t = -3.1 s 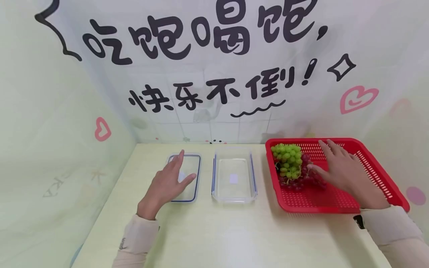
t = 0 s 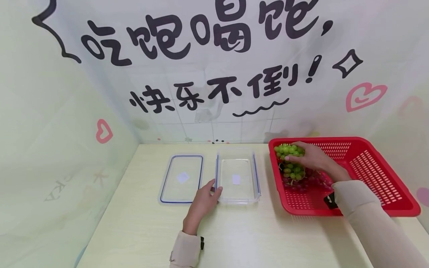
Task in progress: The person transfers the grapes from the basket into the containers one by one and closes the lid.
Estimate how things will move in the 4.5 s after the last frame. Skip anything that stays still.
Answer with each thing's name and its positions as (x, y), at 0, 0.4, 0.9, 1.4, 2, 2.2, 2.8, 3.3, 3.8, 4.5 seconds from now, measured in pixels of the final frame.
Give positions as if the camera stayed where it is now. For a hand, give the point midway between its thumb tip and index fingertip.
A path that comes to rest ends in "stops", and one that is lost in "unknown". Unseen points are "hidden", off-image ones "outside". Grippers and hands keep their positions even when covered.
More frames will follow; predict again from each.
small green grape bunch: (290, 151) (290, 152) (292, 148) (287, 138) (264, 137) (256, 138) (242, 146) (235, 153) (232, 159) (232, 160)
right hand: (281, 153) (282, 153) (286, 149) (281, 138) (259, 137) (250, 138) (236, 145) (230, 152) (226, 158) (229, 156)

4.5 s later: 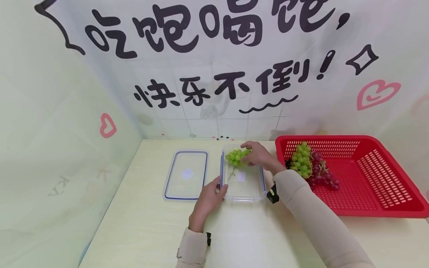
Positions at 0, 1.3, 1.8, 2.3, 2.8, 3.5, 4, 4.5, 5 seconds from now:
right hand: (235, 153) (253, 139) (274, 135) (293, 140) (297, 146) (290, 150) (293, 150) (295, 148) (298, 143)

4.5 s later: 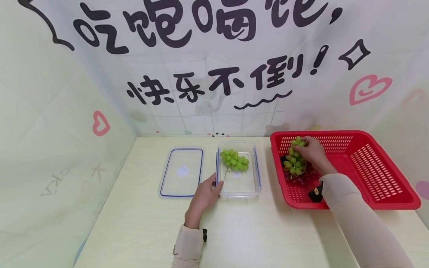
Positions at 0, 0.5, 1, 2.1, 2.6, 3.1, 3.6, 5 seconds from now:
large green grape bunch: (296, 157) (296, 153) (295, 146) (281, 135) (271, 137) (261, 142) (251, 150) (240, 175)
right hand: (290, 144) (292, 139) (293, 130) (281, 118) (268, 121) (256, 127) (244, 134) (227, 157)

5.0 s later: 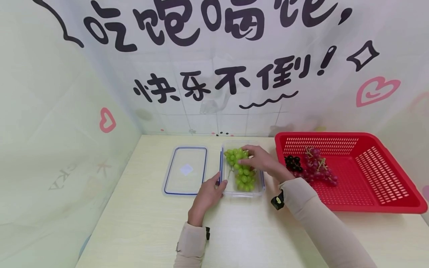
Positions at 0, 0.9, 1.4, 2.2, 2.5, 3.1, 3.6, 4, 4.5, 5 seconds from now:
right hand: (231, 156) (230, 159) (238, 149) (264, 138) (270, 139) (283, 140) (295, 139) (305, 139) (311, 143) unknown

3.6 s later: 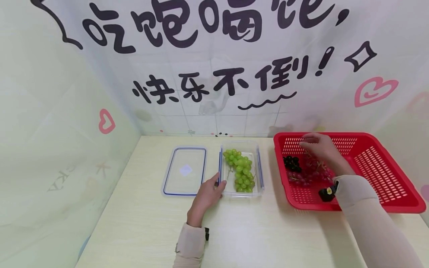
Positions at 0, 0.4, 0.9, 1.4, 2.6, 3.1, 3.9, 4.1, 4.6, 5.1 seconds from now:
red grape bunch: (316, 166) (316, 166) (316, 166) hidden (313, 162) (312, 160) (311, 158) (311, 157) (310, 153) (308, 151)
right hand: (294, 139) (304, 140) (310, 143) unknown

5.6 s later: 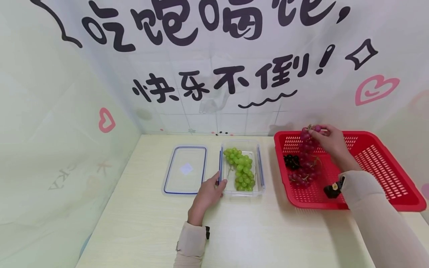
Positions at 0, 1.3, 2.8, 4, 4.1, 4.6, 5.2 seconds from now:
red grape bunch: (308, 147) (299, 140) (286, 144) (270, 147) (269, 147) (263, 150) (256, 155)
right hand: (305, 129) (297, 122) (281, 125) (265, 129) (264, 130) (256, 135) (250, 138)

